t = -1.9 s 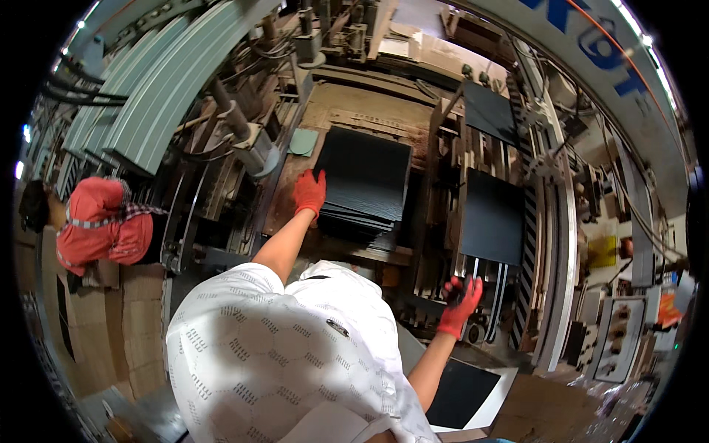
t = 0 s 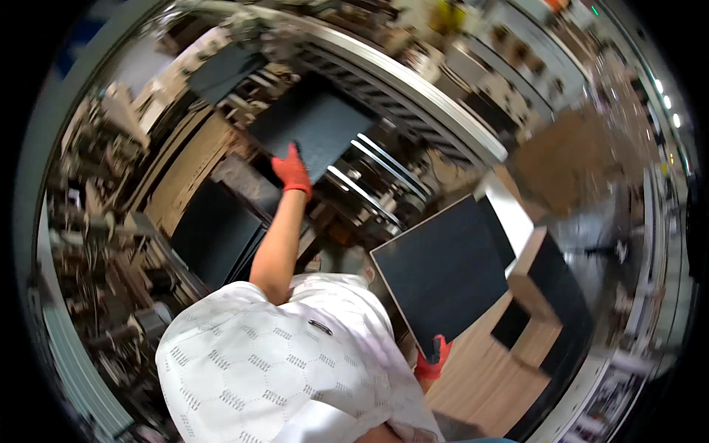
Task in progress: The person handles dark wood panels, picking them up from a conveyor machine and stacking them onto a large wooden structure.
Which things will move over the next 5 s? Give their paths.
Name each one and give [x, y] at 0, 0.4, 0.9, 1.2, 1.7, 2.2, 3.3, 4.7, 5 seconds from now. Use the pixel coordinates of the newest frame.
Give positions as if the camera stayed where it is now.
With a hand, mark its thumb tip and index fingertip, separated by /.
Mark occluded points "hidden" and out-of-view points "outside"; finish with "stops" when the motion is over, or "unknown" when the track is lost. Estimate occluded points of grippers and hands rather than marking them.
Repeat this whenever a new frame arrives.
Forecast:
dark wood panel: [443, 271] [465, 269] [464, 243] [477, 247] stops
dark wood panel: [310, 125] [298, 120] [291, 121] [285, 122] [300, 128] stops
left hand: [290, 143]/[285, 146] [280, 137]/[277, 143] [274, 137]/[273, 146] [272, 140]/[258, 146] [436, 378]/[464, 339] outside/[323, 441] [206, 390]/[209, 386] [98, 349]/[98, 320] [227, 206]/[250, 191]
right hand: [428, 339]/[440, 331] [447, 319]/[460, 312] [467, 289]/[485, 285] [481, 279]/[497, 265] [420, 234]/[426, 214] [221, 301]/[173, 291] [118, 323]/[99, 337] [366, 195]/[377, 194] [364, 204]/[376, 204]

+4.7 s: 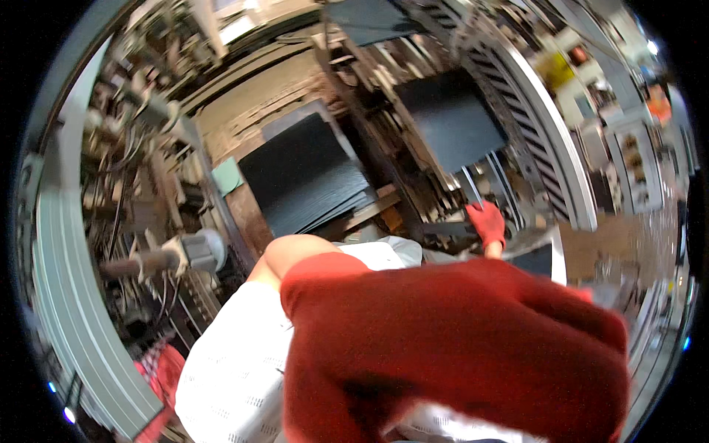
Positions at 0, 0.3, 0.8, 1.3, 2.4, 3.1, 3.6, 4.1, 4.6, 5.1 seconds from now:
dark wood panel: [451, 117] [451, 117] [451, 117] [451, 117] [448, 118] [466, 213] [518, 269] [526, 328] [540, 308] [537, 292]
dark wood panel: [301, 174] [301, 174] [301, 174] [301, 174] [301, 174] [295, 190] [439, 130] [446, 118] [440, 115] [441, 115]
left hand: [418, 390]/[521, 312] [440, 170]/[454, 166] [385, 182]/[390, 183] [312, 188]/[291, 162] [263, 210]/[247, 199] [254, 223]/[253, 221] [412, 140]/[401, 142] [420, 122]/[414, 123] [409, 116]/[421, 116] [412, 114]/[423, 113]
right hand: [469, 205]/[474, 207] [466, 212]/[471, 215] [462, 203]/[471, 206] [473, 198]/[479, 198] [447, 155]/[459, 157] [448, 275]/[460, 259] [484, 319]/[487, 307] [460, 359]/[481, 361] [505, 343]/[513, 334] [515, 314]/[515, 318]

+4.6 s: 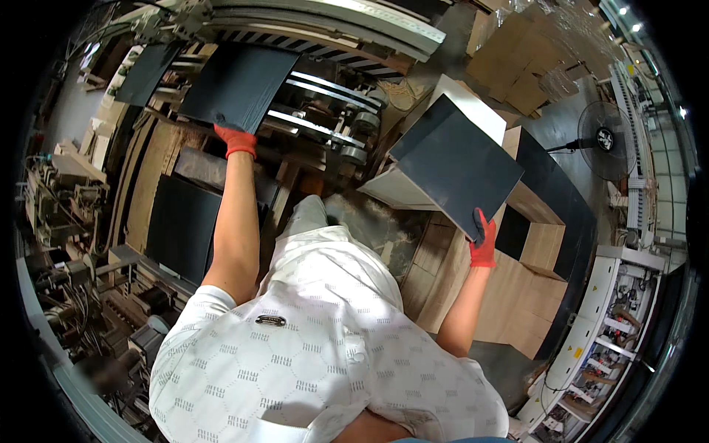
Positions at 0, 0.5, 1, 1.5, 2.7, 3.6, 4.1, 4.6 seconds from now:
dark wood panel: [460, 168] [446, 153] [448, 160] [445, 159] [445, 159] [445, 159] [445, 159] hidden
dark wood panel: [238, 86] [242, 84] [240, 84] [238, 82] [260, 129] [462, 213] [469, 205] [447, 148]
dark wood panel: [183, 227] [183, 227] [183, 227] [183, 227] [199, 268] [243, 84] [230, 85] [234, 88]
left hand: [215, 112]/[230, 99] [218, 107]/[233, 96] [222, 108]/[228, 98] [224, 231]/[191, 228] [205, 298]/[197, 294] [229, 102]/[227, 111] [218, 101]/[222, 103] [219, 104]/[213, 109]
right hand: [476, 223]/[479, 209] [467, 187]/[472, 190] [462, 188]/[471, 190] [474, 191]/[480, 191] [303, 165]/[297, 141] [446, 276]/[466, 274] [460, 257]/[478, 249] [467, 195]/[480, 192]

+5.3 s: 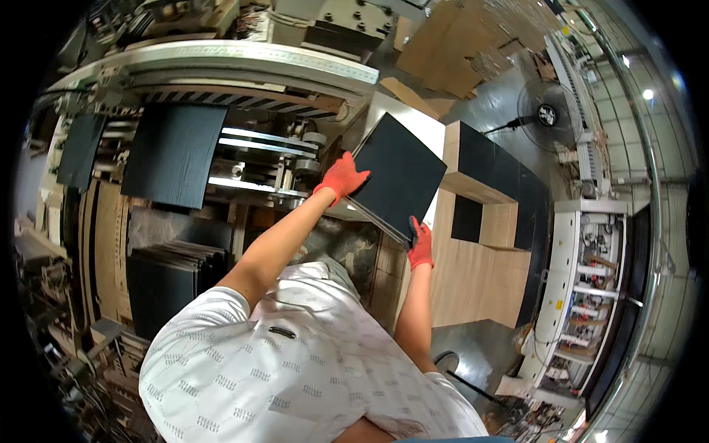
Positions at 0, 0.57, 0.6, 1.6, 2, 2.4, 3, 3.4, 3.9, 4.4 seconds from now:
dark wood panel: [397, 175] [396, 189] [401, 186] [420, 172] [429, 171] [433, 175] [433, 176] [426, 175] [421, 175] [417, 176]
left hand: [366, 175]/[348, 159] [372, 186]/[355, 178] [373, 182]/[357, 173] [399, 178]/[383, 140] [401, 182]/[388, 142] [416, 178]/[396, 140] [407, 158]/[397, 141] [406, 173]/[388, 139] [394, 181]/[381, 147] [392, 182]/[380, 149]
right hand: [415, 220]/[418, 227] [412, 229]/[418, 217] [414, 225]/[422, 211] [420, 192]/[426, 181] [416, 192]/[425, 181] stops

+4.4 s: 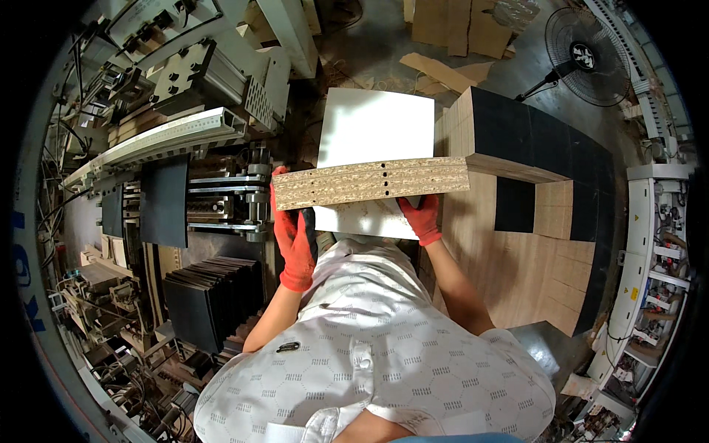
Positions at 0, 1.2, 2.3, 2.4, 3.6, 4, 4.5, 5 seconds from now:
dark wood panel: [371, 183] [373, 174] [478, 259] [483, 260] [446, 192] [389, 159] [410, 169] [413, 169]
left hand: [304, 210]/[281, 177] [323, 161]/[325, 165] [443, 237]/[464, 219] [452, 231]/[471, 217] [381, 204]/[392, 197] [364, 202]/[368, 191] [354, 189]/[353, 183] [369, 163]/[360, 156]
right hand: [399, 198]/[413, 179] [422, 180]/[425, 176] [468, 313]/[465, 303] [473, 312]/[470, 303] [497, 245]/[485, 227] [407, 216]/[401, 197] [441, 199]/[439, 195] [435, 222]/[439, 208]

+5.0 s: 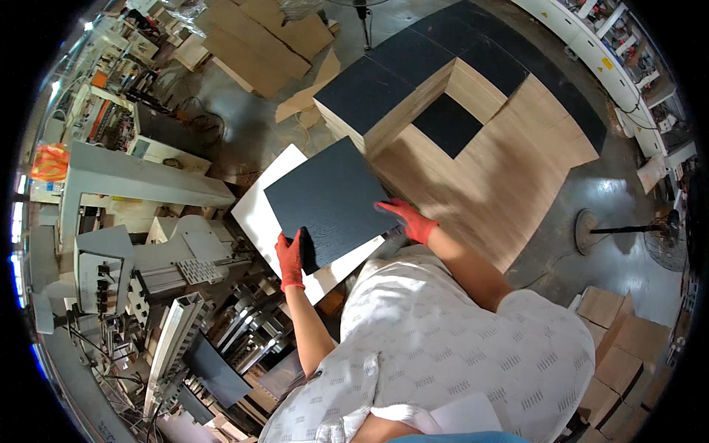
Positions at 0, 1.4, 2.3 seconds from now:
dark wood panel: [330, 203] [429, 181] [442, 131]
left hand: [298, 233]/[292, 233] [379, 215]/[355, 202] [335, 202]/[338, 191]
right hand: [384, 217]/[379, 203] [456, 205]/[452, 198] [452, 155]/[456, 156]

